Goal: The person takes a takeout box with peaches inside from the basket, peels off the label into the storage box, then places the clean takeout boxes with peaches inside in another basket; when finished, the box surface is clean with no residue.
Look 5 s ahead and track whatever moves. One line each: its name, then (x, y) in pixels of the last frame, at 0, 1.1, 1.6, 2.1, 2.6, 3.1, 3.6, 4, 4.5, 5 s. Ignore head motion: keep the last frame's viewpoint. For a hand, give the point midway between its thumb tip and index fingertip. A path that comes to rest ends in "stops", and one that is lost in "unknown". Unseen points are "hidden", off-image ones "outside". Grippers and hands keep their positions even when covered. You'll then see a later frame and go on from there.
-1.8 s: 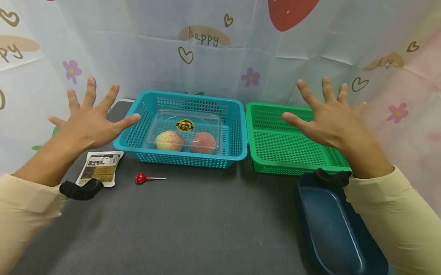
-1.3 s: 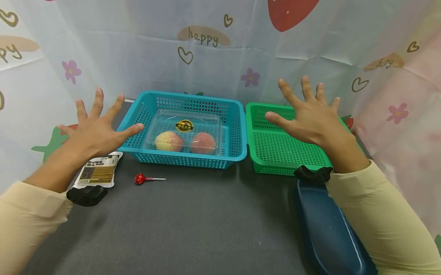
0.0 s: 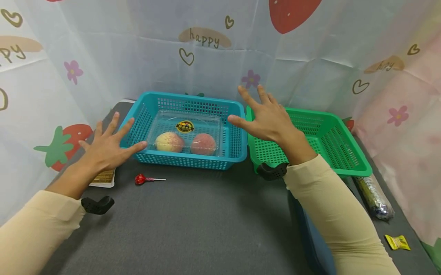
clear plastic box of peaches: (184, 134) (184, 134) (184, 134) (184, 134) (184, 133) (183, 132) (188, 126) (193, 120) (200, 120) (207, 133)
black and yellow label sticker: (185, 127) (185, 127) (185, 127) (185, 127) (185, 126) (182, 124) (188, 117) (194, 109) (201, 109) (208, 119)

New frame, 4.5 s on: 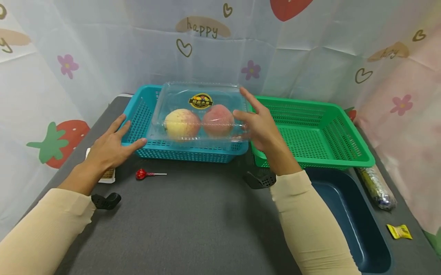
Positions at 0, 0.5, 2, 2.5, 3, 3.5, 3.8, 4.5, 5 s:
clear plastic box of peaches: (199, 113) (207, 126) (227, 173) (233, 186) (237, 194) stops
black and yellow label sticker: (201, 102) (208, 112) (232, 159) (238, 171) (241, 181) (240, 186) stops
right hand: (233, 102) (246, 113) (271, 160) (276, 172) (277, 181) (273, 184) stops

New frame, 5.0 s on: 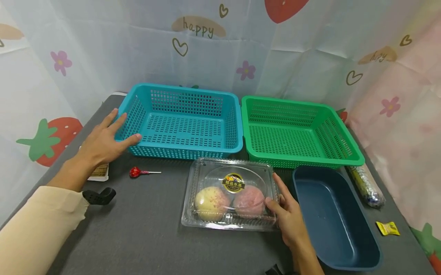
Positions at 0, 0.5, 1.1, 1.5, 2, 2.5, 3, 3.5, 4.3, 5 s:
left hand: (136, 125) (135, 122) (150, 134) (162, 145) (176, 156) (188, 163) (196, 171) (202, 176) (204, 180) (205, 180)
right hand: (264, 182) (264, 182) (263, 181) (264, 182) (264, 182) (264, 181) (264, 182) (264, 181) (263, 182) (271, 171)

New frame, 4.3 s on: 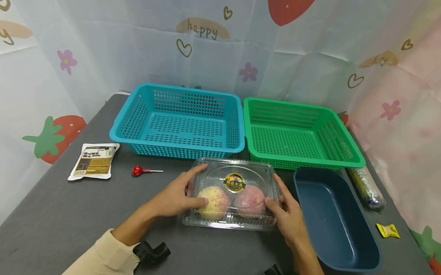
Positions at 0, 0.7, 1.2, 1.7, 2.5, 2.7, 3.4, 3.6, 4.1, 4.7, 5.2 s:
black and yellow label sticker: (234, 183) (234, 183) (234, 183) (234, 183) (234, 183) (233, 183) (233, 182) (234, 182) (240, 178) (258, 179) (271, 185)
right hand: (264, 182) (272, 171) (258, 165) (243, 163) (231, 168) (232, 172) (233, 172) (234, 171) (240, 167) (256, 169) (267, 173)

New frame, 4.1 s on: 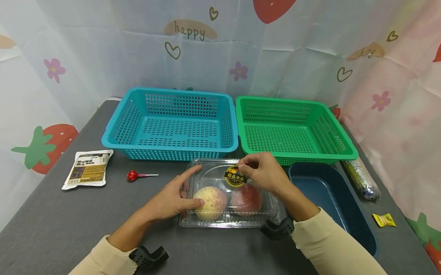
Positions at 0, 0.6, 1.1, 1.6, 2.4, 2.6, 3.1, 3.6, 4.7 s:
black and yellow label sticker: (236, 176) (253, 177) (266, 182) (280, 184) (304, 191) (307, 192) (310, 194) (309, 198) (308, 204)
right hand: (235, 166) (250, 167) (262, 170) (274, 173) (296, 178) (299, 179) (301, 182) (301, 186) (301, 186)

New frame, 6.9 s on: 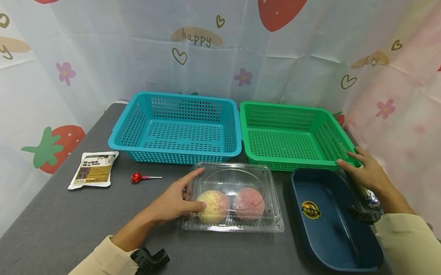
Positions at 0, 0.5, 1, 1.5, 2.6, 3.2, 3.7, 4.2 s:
clear plastic box of peaches: (233, 197) (231, 199) (238, 196) (259, 170) (297, 123) (297, 130) (293, 136) (291, 140)
left hand: (203, 183) (200, 184) (203, 175) (220, 150) (259, 110) (263, 117) (265, 125) (267, 129)

